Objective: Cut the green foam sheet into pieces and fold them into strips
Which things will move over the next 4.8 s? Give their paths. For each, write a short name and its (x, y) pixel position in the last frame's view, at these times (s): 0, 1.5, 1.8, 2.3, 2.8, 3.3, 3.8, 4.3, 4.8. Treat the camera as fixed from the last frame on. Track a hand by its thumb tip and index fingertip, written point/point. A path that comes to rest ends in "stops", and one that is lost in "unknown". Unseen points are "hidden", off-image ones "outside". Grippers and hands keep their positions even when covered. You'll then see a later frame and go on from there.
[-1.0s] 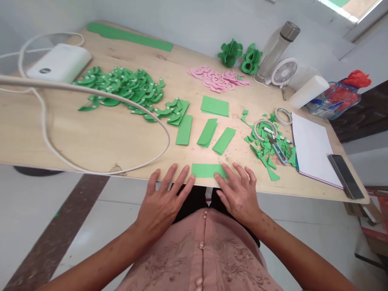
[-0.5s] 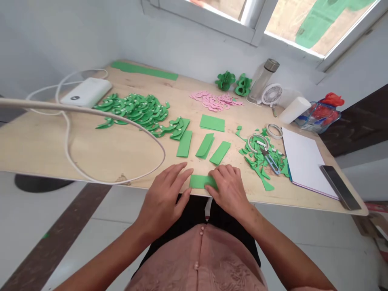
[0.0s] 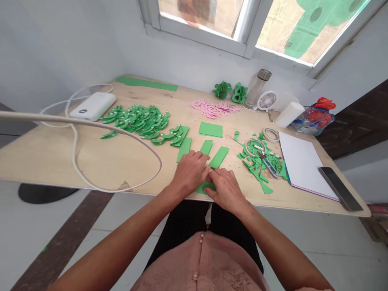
folded green foam strip: (205, 188) (222, 161) (221, 160) (218, 158) (208, 151) (201, 151) (196, 151) (198, 151) (191, 152)
left hand: (206, 166)/(208, 162) (215, 163)/(213, 163) (214, 164)/(214, 164) (212, 162)/(213, 159) (193, 152)/(194, 150) (185, 160)/(185, 149) (174, 151)/(176, 155) (170, 150)/(169, 154) (183, 152)/(184, 155)
right hand: (206, 188)/(208, 184) (225, 162)/(226, 155) (224, 163)/(226, 156) (225, 161)/(227, 154) (213, 150)/(217, 140) (206, 153)/(206, 143) (202, 153)/(200, 145) (204, 154)/(201, 145) (194, 151)/(193, 140)

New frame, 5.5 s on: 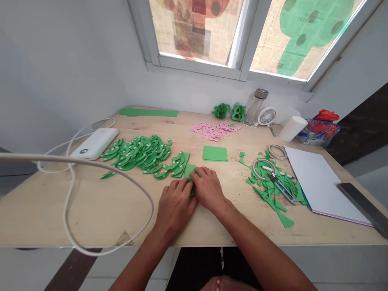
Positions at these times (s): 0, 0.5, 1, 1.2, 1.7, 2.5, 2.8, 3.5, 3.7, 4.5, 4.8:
green foam rectangle: (215, 154) (215, 154) (215, 154) (215, 154) (213, 158) (214, 160) (215, 159) (218, 225) (218, 231) (216, 219) (215, 216)
left hand: (192, 196)/(194, 187) (181, 188)/(182, 183) (185, 194)/(188, 188) (186, 192)/(189, 186) (196, 198)/(200, 191) (205, 217)/(213, 211) (203, 219)/(210, 210) (207, 241)/(212, 241) (205, 245)/(209, 247) (221, 264)/(226, 246) (217, 251)/(223, 232)
right hand: (193, 182)/(189, 180) (194, 182)/(190, 181) (192, 183)/(189, 181) (209, 168)/(206, 163) (218, 164)/(216, 165) (219, 169)/(218, 170) (226, 169)/(223, 171) (234, 239)/(229, 243) (234, 243)/(232, 250) (230, 228)/(231, 233) (228, 224)/(231, 231)

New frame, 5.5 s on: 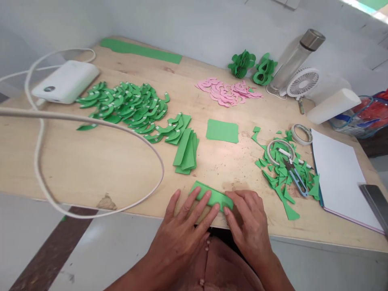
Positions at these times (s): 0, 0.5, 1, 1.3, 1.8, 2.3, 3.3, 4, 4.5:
right hand: (229, 208)/(225, 196) (229, 209)/(224, 198) (229, 209)/(223, 197) (228, 209)/(223, 197) (228, 208)/(223, 197) (229, 208)/(224, 197) (228, 222)/(220, 210) (224, 230)/(221, 212) (229, 235)/(227, 215)

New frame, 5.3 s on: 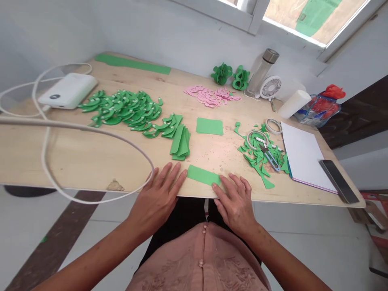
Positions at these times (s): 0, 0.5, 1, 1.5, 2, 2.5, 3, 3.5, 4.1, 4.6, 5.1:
green foam rectangle: (204, 176) (205, 176) (204, 180) (206, 172) (179, 140) (175, 139) stops
green foam rectangle: (210, 126) (210, 126) (210, 126) (210, 126) (210, 126) (210, 126) (209, 130) (210, 126) (206, 183) stops
left hand: (176, 194)/(187, 174) (189, 182)/(195, 180) (187, 180)/(195, 175) (179, 174)/(193, 167) (171, 154)/(176, 153) (171, 153)/(176, 146) (174, 160)/(181, 155) (196, 153)/(203, 148) (192, 191)/(198, 191) (189, 198)/(196, 186) (204, 205)/(209, 190)
right hand: (217, 200)/(213, 188) (214, 184)/(210, 175) (209, 172)/(204, 165) (203, 164)/(199, 150) (183, 136)/(179, 135) (192, 133)/(190, 129) (208, 143)/(211, 138) (216, 136)/(215, 138) (220, 195)/(214, 189) (221, 183)/(215, 176) (217, 179)/(214, 167)

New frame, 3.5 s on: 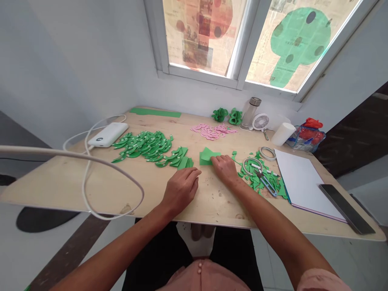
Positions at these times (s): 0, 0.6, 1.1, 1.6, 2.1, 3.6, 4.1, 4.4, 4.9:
green foam rectangle: (210, 155) (205, 206) stops
left hand: (196, 178)/(202, 173) (191, 214)/(197, 214) (189, 220)/(195, 208) (203, 231)/(208, 214) (205, 230)/(207, 212) stops
right hand: (215, 164)/(214, 165) (217, 218)/(212, 212) (218, 206)/(213, 200) (215, 202)/(212, 191) (217, 204)/(213, 194) (217, 203)/(212, 196) (221, 204)/(216, 194) (204, 221)/(198, 206) (208, 229)/(207, 209)

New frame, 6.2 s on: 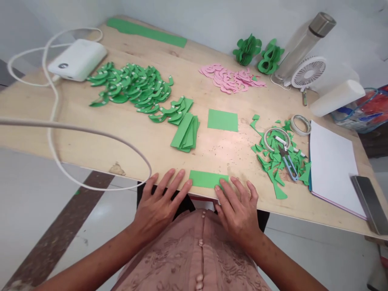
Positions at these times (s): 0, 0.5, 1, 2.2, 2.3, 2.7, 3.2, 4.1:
green foam rectangle: (209, 179) (208, 184) (199, 186) (175, 121) (177, 122) (180, 118) stops
green foam rectangle: (222, 120) (222, 120) (222, 120) (222, 120) (222, 120) (222, 120) (222, 121) (207, 172)
left hand: (183, 198)/(192, 183) (180, 199)/(190, 181) (178, 197)/(194, 182) (182, 147)/(188, 136) (181, 146)/(188, 137) (179, 140)/(186, 134) (176, 141)/(187, 137) (189, 180)/(203, 177)
right hand: (217, 205)/(214, 191) (213, 187)/(213, 177) (215, 182)/(214, 185) (193, 131)/(191, 134) (197, 132)/(193, 135) (220, 128)/(218, 122) (223, 128)/(220, 130) (211, 185)/(204, 182)

